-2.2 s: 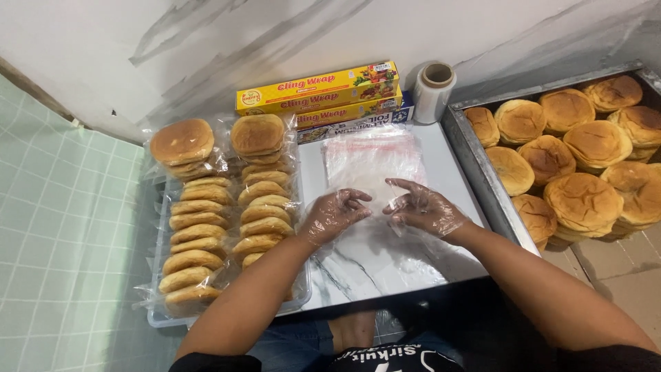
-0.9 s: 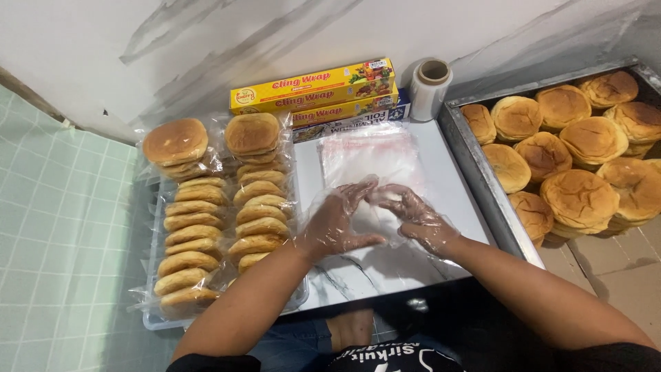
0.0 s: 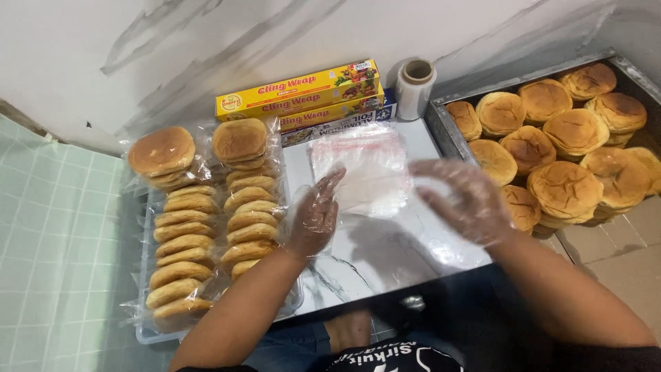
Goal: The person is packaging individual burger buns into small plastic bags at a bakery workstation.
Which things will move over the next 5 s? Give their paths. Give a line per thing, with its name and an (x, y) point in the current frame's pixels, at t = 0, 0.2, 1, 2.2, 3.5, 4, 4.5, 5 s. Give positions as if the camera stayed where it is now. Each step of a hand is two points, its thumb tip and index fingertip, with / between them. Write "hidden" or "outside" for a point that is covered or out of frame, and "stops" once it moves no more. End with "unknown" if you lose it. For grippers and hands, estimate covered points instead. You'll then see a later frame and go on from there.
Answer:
golden burger bun: (648, 167) (650, 167) (653, 167) hidden (366, 203) (354, 191) (364, 191) (360, 204)
small clear plastic bag: (460, 196) (614, 120) (659, 199) outside (381, 214) (375, 208) (379, 202) (369, 208)
left hand: (337, 201)/(333, 180) (327, 194)/(338, 169) (323, 194)/(330, 170) (325, 194)/(331, 174) (363, 233)/(376, 204) (372, 250)/(389, 220) (358, 241)/(351, 182) (341, 185)/(341, 184)
right hand: (422, 192)/(410, 179) (583, 105)/(579, 94) (647, 178)/outside (597, 154)/(613, 156) (380, 222)/(373, 207) (379, 216)/(375, 203) (371, 198)/(369, 185) (375, 197)/(370, 184)

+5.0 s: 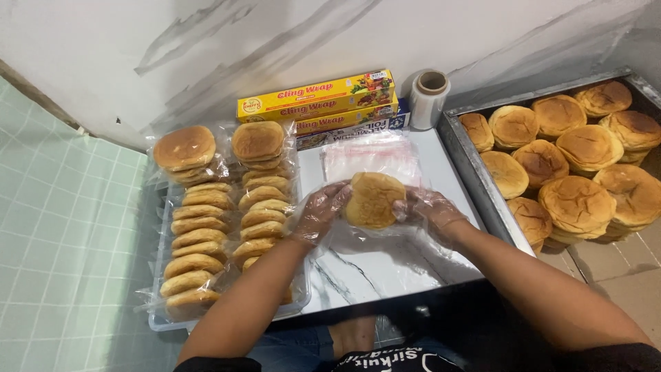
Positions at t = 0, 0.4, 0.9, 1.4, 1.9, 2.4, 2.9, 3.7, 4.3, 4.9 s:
golden burger bun: (375, 200) (372, 201) (369, 199) (366, 207) (356, 215) (346, 191) (355, 196) (377, 210) (368, 210) (371, 172)
small clear plastic bag: (382, 209) (380, 208) (384, 204) (377, 213) (370, 221) (352, 189) (357, 201) (376, 206) (370, 206) (375, 185)
left hand: (356, 185)/(356, 184) (359, 185)/(360, 185) (357, 181)/(355, 181) (361, 174)/(367, 184) (325, 180)/(361, 175) (321, 171)/(334, 159) (312, 175)/(335, 158) (356, 186)/(364, 180) (339, 178)/(352, 176) (347, 197)/(353, 191)
right hand: (389, 198)/(383, 186) (395, 196)/(397, 177) (443, 169)/(389, 177) (404, 190)/(406, 193) (404, 195)/(395, 196) (423, 193)/(424, 172) (381, 216)/(379, 202) (423, 181)/(400, 173) (394, 187)/(391, 184) (407, 181)/(404, 180)

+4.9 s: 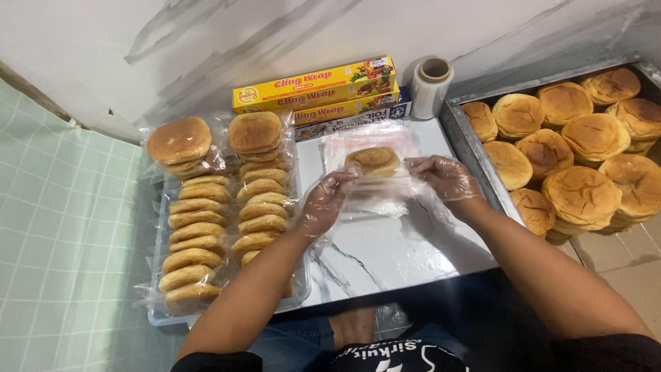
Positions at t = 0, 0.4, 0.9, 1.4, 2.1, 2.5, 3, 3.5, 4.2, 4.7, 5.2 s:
golden burger bun: (372, 162) (373, 182) (375, 183) (375, 184) (377, 184) (377, 184) (379, 184) (377, 183) (374, 182) (373, 178) (374, 151)
small clear plastic bag: (376, 176) (373, 192) (376, 189) (376, 187) (377, 188) (378, 187) (379, 187) (378, 186) (374, 185) (373, 181) (375, 152)
left hand: (347, 188)/(353, 183) (357, 223)/(366, 214) (351, 213)/(351, 220) (348, 196)/(347, 201) (349, 202)/(345, 191) (350, 201)/(360, 198) (358, 212)/(357, 214) (352, 207)/(353, 202) (352, 208)/(360, 198) (347, 202)/(357, 186) (349, 181)/(320, 150)
right hand: (409, 171)/(406, 170) (416, 204)/(402, 197) (415, 187)/(413, 191) (413, 175)/(411, 181) (404, 173)/(407, 175) (407, 176)/(407, 173) (407, 177)/(408, 166) (408, 177)/(410, 166) (390, 188)/(389, 180) (383, 205)/(372, 189) (393, 151)/(373, 155)

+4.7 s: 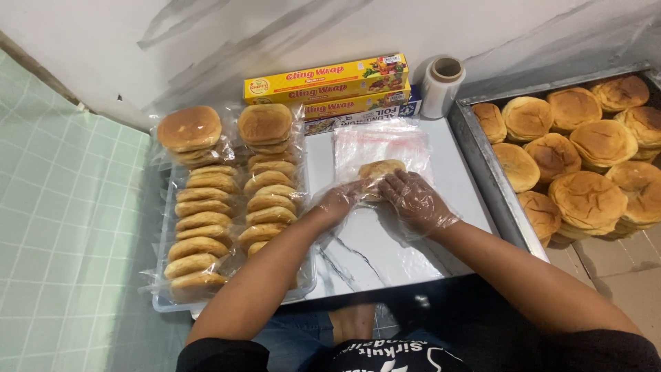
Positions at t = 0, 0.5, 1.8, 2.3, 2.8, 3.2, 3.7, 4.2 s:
golden burger bun: (381, 176) (384, 150) (313, 148) (251, 122) (257, 119) stops
small clear plastic bag: (381, 179) (384, 151) (312, 146) (255, 122) (259, 119) stops
left hand: (355, 199)/(366, 183) (360, 177)/(331, 146) (306, 138)/(308, 142) (243, 134)/(238, 139) (257, 133)/(222, 130) (260, 133)/(209, 140) (361, 190)/(363, 173) (361, 215)/(357, 208)
right hand: (390, 204)/(380, 187) (403, 150)/(383, 153) (419, 163)/(410, 160) (419, 161)/(414, 160) (415, 168)/(409, 167) (415, 174)/(408, 167) (397, 203)/(394, 194) (392, 200)/(388, 191)

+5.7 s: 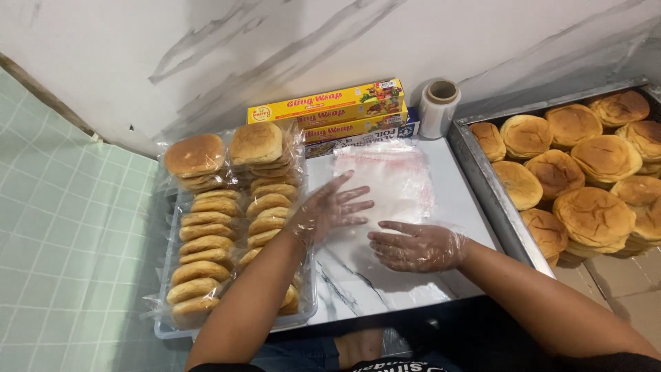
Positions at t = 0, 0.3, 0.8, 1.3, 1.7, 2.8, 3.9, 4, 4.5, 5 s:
small clear plastic bag: (382, 194) (381, 208) (381, 219) (382, 226) (379, 242) (379, 250) stops
left hand: (322, 180)/(354, 174) (355, 195)/(369, 182) (361, 199)/(376, 182) (365, 203)/(381, 188) (371, 209)/(383, 201) (370, 207)/(368, 209) (378, 228)/(378, 218) (378, 233)/(378, 221) (378, 224)/(378, 208) (378, 228)/(379, 212)
right hand: (387, 260)/(375, 255) (389, 233)/(390, 208) (382, 227)/(389, 210) (386, 226)/(395, 206) (388, 231)/(386, 205) (391, 218)/(387, 219) (391, 226)/(394, 212) (392, 231)/(396, 219) (394, 223)/(390, 211) (390, 222)/(386, 207)

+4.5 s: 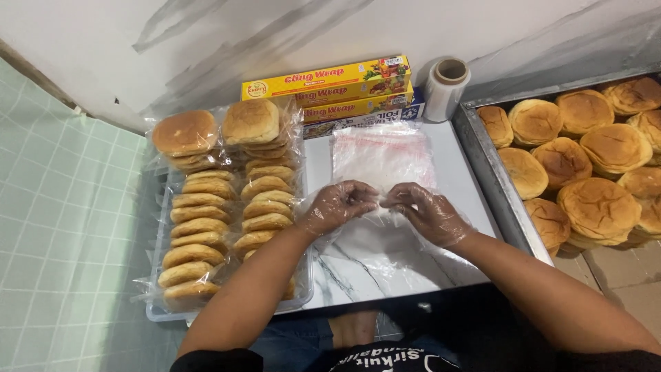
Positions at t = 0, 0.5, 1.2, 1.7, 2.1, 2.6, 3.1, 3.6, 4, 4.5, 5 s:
small clear plastic bag: (378, 229) (379, 234) (373, 247) (375, 238) (394, 216) (410, 215) (414, 208) (417, 202) (412, 218) (408, 236) outside
left hand: (377, 208)/(378, 191) (378, 212)/(379, 195) (387, 221)/(383, 213) (374, 192)/(372, 195) (381, 224)/(381, 214) (405, 248)/(408, 234) (402, 250)/(415, 242) (396, 236)/(420, 220) (383, 207)/(393, 194) (362, 187)/(371, 176) (357, 185)/(365, 163)
right hand: (393, 207)/(390, 194) (390, 206)/(386, 190) (386, 234)/(384, 206) (374, 251)/(379, 224) (381, 228)/(372, 212) (368, 243)/(373, 206) (366, 238)/(371, 195) (379, 203)/(374, 176) (387, 229)/(372, 212) (384, 239)/(379, 220) outside

